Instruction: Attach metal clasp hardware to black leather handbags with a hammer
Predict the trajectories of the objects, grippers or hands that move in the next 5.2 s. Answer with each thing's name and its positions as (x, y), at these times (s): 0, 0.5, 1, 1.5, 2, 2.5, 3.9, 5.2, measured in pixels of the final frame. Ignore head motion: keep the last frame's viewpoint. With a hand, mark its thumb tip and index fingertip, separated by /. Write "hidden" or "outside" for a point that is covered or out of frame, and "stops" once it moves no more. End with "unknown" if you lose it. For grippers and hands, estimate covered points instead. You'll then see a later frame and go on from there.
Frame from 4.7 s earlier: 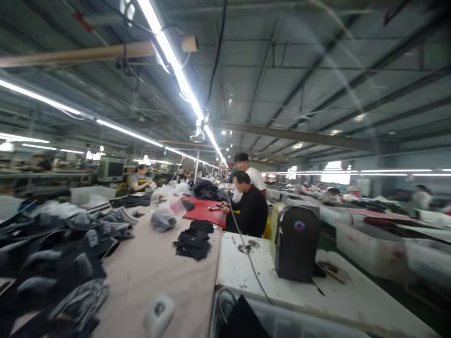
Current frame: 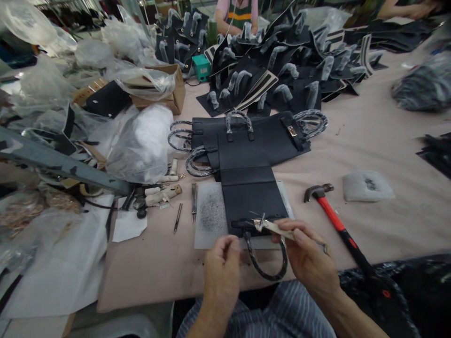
metal two-pronged punch tool: (285, 232) (283, 213) (294, 213) (290, 223) (288, 226) (288, 225) stops
black leather handbag panel with clasp: (248, 182) (248, 180) (256, 175) (252, 179) stops
left hand: (242, 239)/(242, 246) (235, 201)/(235, 219) (250, 218)/(233, 196) (255, 237)/(233, 205) (256, 237)/(237, 204) (248, 237)/(240, 213) (254, 237)/(240, 207) (253, 237)/(239, 207)
right hand: (294, 232)/(283, 230) (288, 210)/(284, 211) (297, 211)/(292, 213) (279, 221)/(276, 221) (272, 225)/(273, 227) (275, 223)/(275, 225) (276, 221)/(276, 221) (277, 225)/(276, 221)

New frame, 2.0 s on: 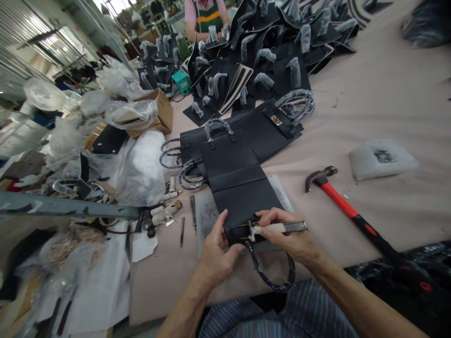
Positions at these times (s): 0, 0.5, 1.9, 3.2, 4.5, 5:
left hand: (246, 244)/(228, 211) (241, 244)/(233, 220) (245, 244)/(231, 214) (244, 244)/(231, 214) (242, 243)/(233, 216) (241, 243)/(232, 218)

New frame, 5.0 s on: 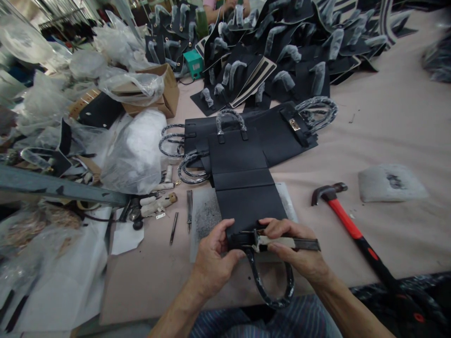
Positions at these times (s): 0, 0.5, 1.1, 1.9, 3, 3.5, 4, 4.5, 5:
metal two-pronged punch tool: (283, 243) (281, 242) (279, 244) (286, 243) (347, 319) (297, 303) (297, 291) (291, 308) (319, 314)
black leather handbag panel with clasp: (244, 186) (243, 186) (243, 186) (244, 184) (256, 188) (248, 198) (251, 198) (249, 200) (250, 203)
left hand: (242, 252)/(234, 222) (242, 252)/(233, 222) (225, 212)/(226, 214) (235, 214)/(226, 206) (232, 231)/(249, 216) (244, 240)/(262, 236) (244, 241)/(259, 234) (257, 269)/(243, 239) (250, 269)/(240, 235)
right hand: (269, 244)/(272, 241) (268, 244)/(272, 240) (265, 245)/(270, 242) (277, 244)/(277, 241) (314, 268)/(301, 279) (270, 254)/(291, 282) (279, 249)/(286, 269) (279, 253)/(290, 280) (301, 257)/(284, 274)

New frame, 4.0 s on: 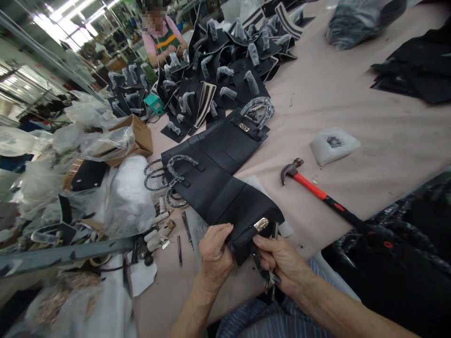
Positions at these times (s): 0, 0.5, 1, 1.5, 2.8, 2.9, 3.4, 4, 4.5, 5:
metal two-pronged punch tool: (274, 263) (270, 278) (290, 274) (281, 242) (266, 243) (266, 243) (266, 241) (267, 245) (267, 249) (268, 259)
black leather handbag panel with clasp: (222, 203) (221, 204) (222, 206) (219, 208) stops
left hand: (227, 239)/(236, 230) (243, 258)/(222, 239) (238, 260)/(219, 236) (234, 267)/(219, 244) (236, 271)/(221, 248) (235, 269)/(221, 247) (234, 268)/(221, 247) (234, 267)/(223, 249) stops
right hand: (251, 235)/(267, 249) (250, 238)/(269, 256) (268, 235)/(262, 254) (284, 217)/(274, 237) (253, 247)/(258, 242) (253, 247)/(258, 242) (254, 246)/(258, 241) (256, 250)/(258, 245) (259, 252)/(259, 248) (254, 261)/(254, 258)

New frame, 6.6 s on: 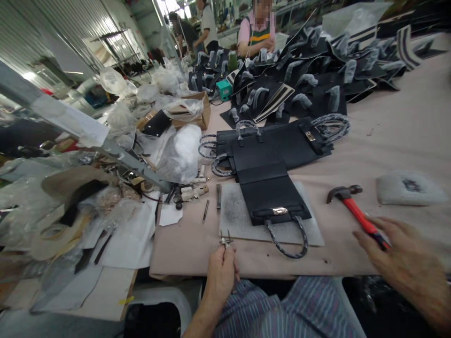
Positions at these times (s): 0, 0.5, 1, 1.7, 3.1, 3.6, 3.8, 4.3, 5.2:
red and black claw hammer: (371, 230) (370, 236) (327, 255) (283, 263) stops
left hand: (232, 244)/(237, 254) (229, 243)/(231, 251) (232, 245)/(233, 249) (226, 239)/(236, 240) (215, 232)/(234, 236) (212, 230)/(233, 232) (212, 230)/(233, 233) (210, 228)/(233, 232) (233, 249)/(232, 246)
right hand: (357, 230)/(360, 220) (357, 233)/(375, 247) (323, 246)/(328, 272) (283, 260)/(279, 278) (279, 263)/(277, 279) stops

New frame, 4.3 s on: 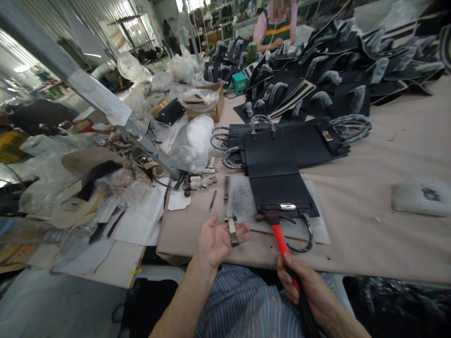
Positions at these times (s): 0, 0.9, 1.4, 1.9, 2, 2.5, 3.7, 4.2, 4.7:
red and black claw hammer: (285, 255) (285, 254) (284, 253) (265, 236) (266, 234) (263, 238) (269, 239) (290, 235) (291, 231)
left hand: (218, 215)/(240, 221) (238, 237)/(237, 233) (235, 238)/(235, 240) (234, 243)/(234, 235) stops
right hand: (282, 254)/(279, 266) (282, 255)/(279, 267) (278, 252)/(280, 268) (263, 239)/(268, 248) (264, 237)/(268, 246) (261, 239)/(266, 249) (266, 241)/(269, 250) (284, 237)/(287, 249) (276, 234)/(277, 242)

